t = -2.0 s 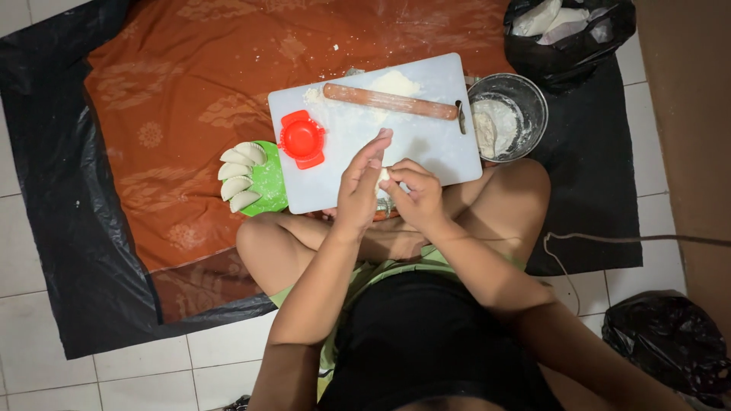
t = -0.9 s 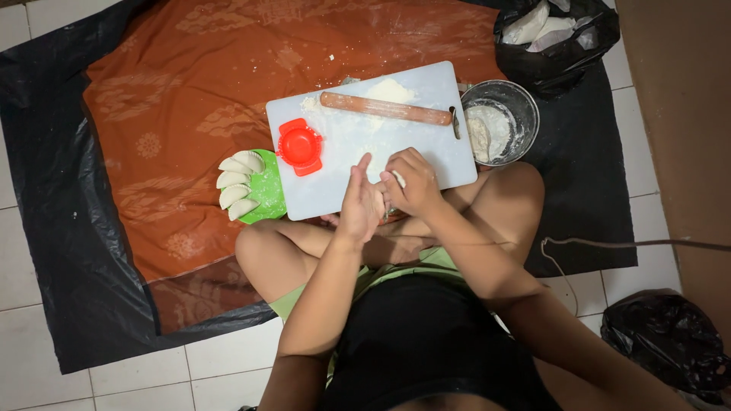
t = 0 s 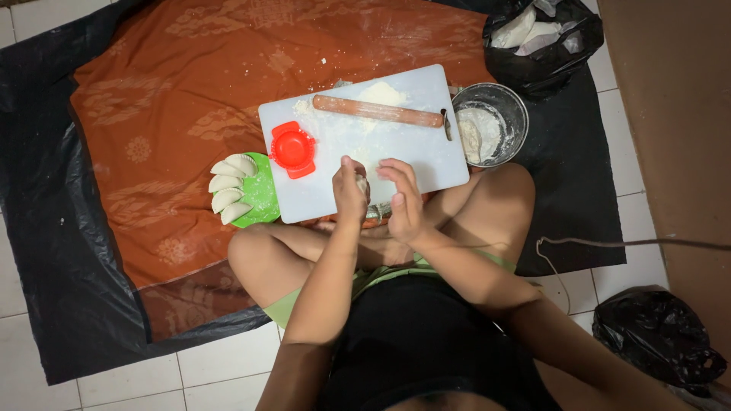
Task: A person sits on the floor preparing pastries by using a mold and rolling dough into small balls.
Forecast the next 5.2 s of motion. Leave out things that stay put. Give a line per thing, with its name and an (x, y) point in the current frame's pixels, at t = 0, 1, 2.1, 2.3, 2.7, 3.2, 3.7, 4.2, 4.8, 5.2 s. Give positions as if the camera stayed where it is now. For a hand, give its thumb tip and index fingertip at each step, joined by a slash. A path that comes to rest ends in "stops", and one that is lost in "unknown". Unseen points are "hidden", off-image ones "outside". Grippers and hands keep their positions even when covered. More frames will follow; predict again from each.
small white dough ball: (361, 184) (372, 172) (410, 186) (388, 182) (363, 185) (403, 172) (354, 184) (382, 177) (371, 179) (365, 180)
left hand: (342, 158)/(366, 174) (363, 168)/(366, 159) (365, 176)/(378, 171) (378, 174)/(386, 165) (338, 159)/(368, 175) (343, 175)/(368, 167) (334, 165)/(352, 172) (345, 158)/(355, 149) (359, 155)/(367, 152) (341, 158)/(369, 166)
right hand: (404, 192)/(376, 169) (387, 166)/(373, 158) (408, 161)/(405, 195) (407, 164)/(394, 158) (393, 197)/(365, 175) (378, 166)/(398, 171) (390, 177)/(373, 164) (378, 171)/(367, 176) (396, 165)/(382, 148) (389, 193)/(364, 170)

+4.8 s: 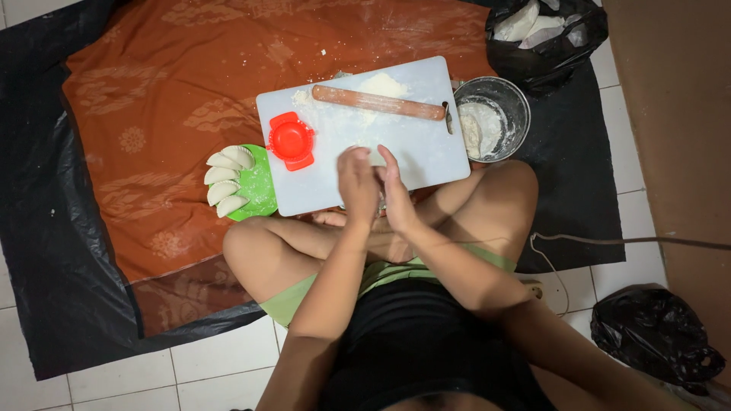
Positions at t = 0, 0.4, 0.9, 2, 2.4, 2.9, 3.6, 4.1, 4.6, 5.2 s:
small white dough ball: (374, 179) (368, 180) (395, 173) (405, 168) (408, 167) (349, 182) (409, 169) (356, 177) (388, 174) hidden
left hand: (363, 154)/(370, 151) (344, 157)/(372, 166) (363, 163)/(382, 146) (374, 151)/(360, 151) (366, 155)/(374, 151) (338, 158)/(349, 168) (357, 155)/(361, 150) (349, 155)/(362, 167) (342, 146)/(361, 150) (366, 154)/(372, 155)
right hand: (400, 165)/(385, 147) (393, 192)/(368, 169) (376, 167)/(386, 174) (384, 173)/(367, 169) (385, 157)/(403, 153) (393, 176)/(365, 178) (387, 159)/(401, 178) (392, 176)/(368, 169) (386, 168)/(375, 183) (390, 171)/(379, 155)

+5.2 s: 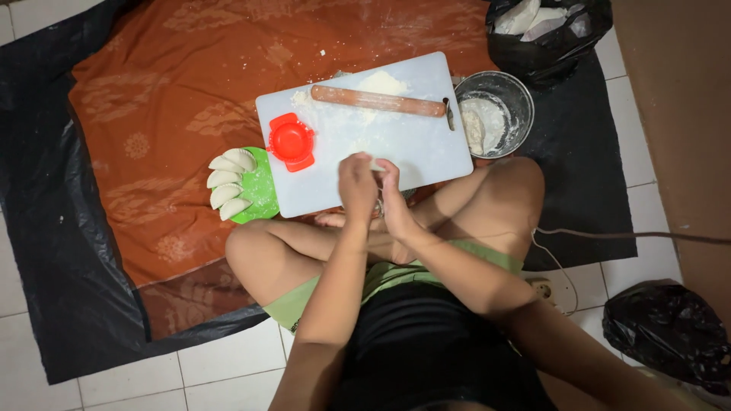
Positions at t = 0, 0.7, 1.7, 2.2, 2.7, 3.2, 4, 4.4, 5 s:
small white dough ball: hidden hidden (374, 189) (413, 202) (439, 201) hidden hidden (368, 166) (471, 134)
left hand: (364, 158)/(370, 158) (351, 155)/(376, 157) (349, 159)/(376, 167) (366, 184)/(391, 167) (412, 171)/(423, 172) (394, 168)/(405, 171) (296, 148)/(322, 140) (319, 151)/(345, 150) (317, 164)/(329, 164)
right hand: (388, 173)/(377, 158) (396, 168)/(388, 181) (386, 209)/(368, 179) (390, 194)/(404, 197) (456, 180)/(438, 178) (460, 196)/(434, 160) (342, 184)/(332, 188) (346, 158)/(360, 174) (469, 118)/(466, 128)

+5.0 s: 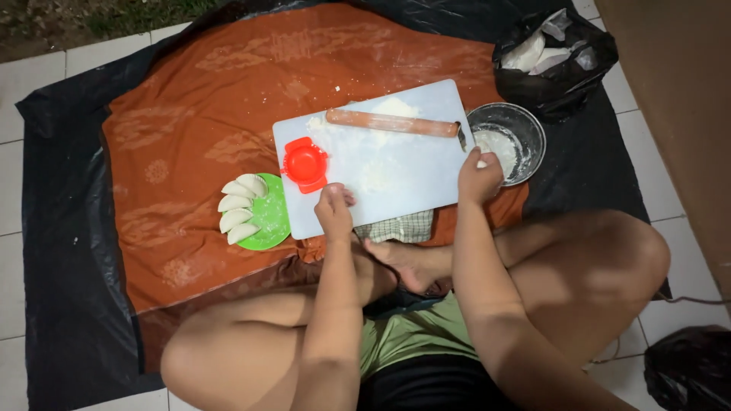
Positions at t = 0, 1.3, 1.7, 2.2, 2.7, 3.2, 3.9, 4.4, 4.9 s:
small white dough ball: (481, 164) (476, 168) (469, 169) (467, 171) (457, 169) (364, 167) (359, 147) (404, 157) (341, 172)
left hand: (332, 188)/(343, 189) (291, 189)/(282, 196) (290, 192)/(282, 203) (294, 189)/(281, 197) (295, 194)/(283, 204) (371, 167)/(359, 151) (337, 131)/(363, 135) (345, 147)/(369, 150) (335, 150)/(341, 163)
right hand: (479, 149)/(476, 159) (473, 155)/(466, 166) (469, 159)/(462, 165) (465, 163)/(460, 170) (449, 155)/(451, 167) (404, 151)/(387, 148) (366, 134)/(352, 138) (383, 149)/(394, 162) (384, 152)/(363, 152)

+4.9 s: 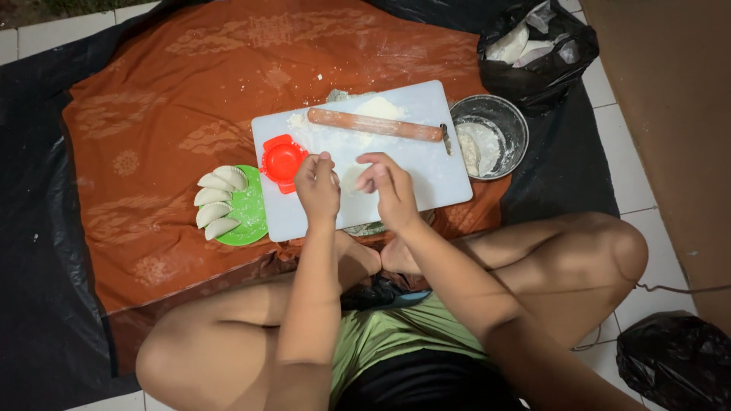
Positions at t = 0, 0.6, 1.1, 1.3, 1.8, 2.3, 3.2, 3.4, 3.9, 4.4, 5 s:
small white dough ball: (332, 179) (398, 175) (349, 185) (330, 189) (395, 174) (391, 176) (383, 179) (400, 174) (412, 168) (358, 173) (366, 190)
red pastry mold: (284, 163) (284, 163) (284, 163) (284, 163) (284, 163) (284, 163) (284, 163) (284, 163) (273, 145) (281, 143) (281, 143)
left hand: (325, 155)/(332, 169) (348, 159)/(364, 160) (333, 170)/(343, 171) (325, 165)/(337, 183) (342, 160)/(360, 157) (347, 170)/(345, 162) (335, 163)/(354, 154) (333, 178)/(317, 188) (308, 174)/(288, 164) (363, 170)/(360, 161) (346, 161)/(347, 161)
right hand: (380, 164)/(357, 161) (382, 161)/(384, 177) (386, 167)/(358, 153) (380, 169)/(357, 168) (379, 159)/(384, 182) (372, 169)/(359, 155) (368, 175)/(373, 174) (378, 166)/(391, 178) (394, 157)/(401, 180) (386, 164)/(366, 150) (381, 182)/(357, 177)

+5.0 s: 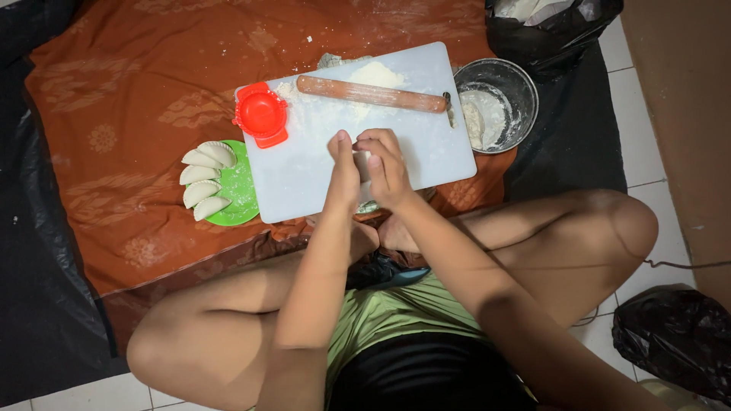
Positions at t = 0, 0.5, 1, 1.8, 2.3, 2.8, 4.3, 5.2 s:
small white dough ball: (362, 163) (395, 146) (327, 163) (382, 155) (332, 163) (392, 155) (391, 151) (373, 168)
left hand: (341, 131)/(343, 131) (361, 135)/(367, 123) (303, 129)/(328, 147) (362, 146)/(357, 131) (312, 133)/(340, 160) (313, 137)/(376, 136) (354, 132)/(368, 129) (345, 124)/(356, 132)
right hand: (378, 156)/(353, 150) (414, 113)/(404, 117) (384, 155)/(353, 151) (401, 128)/(385, 136) (367, 158)/(355, 154) (369, 144)/(383, 157) (403, 118)/(395, 142) (382, 150)/(359, 158)

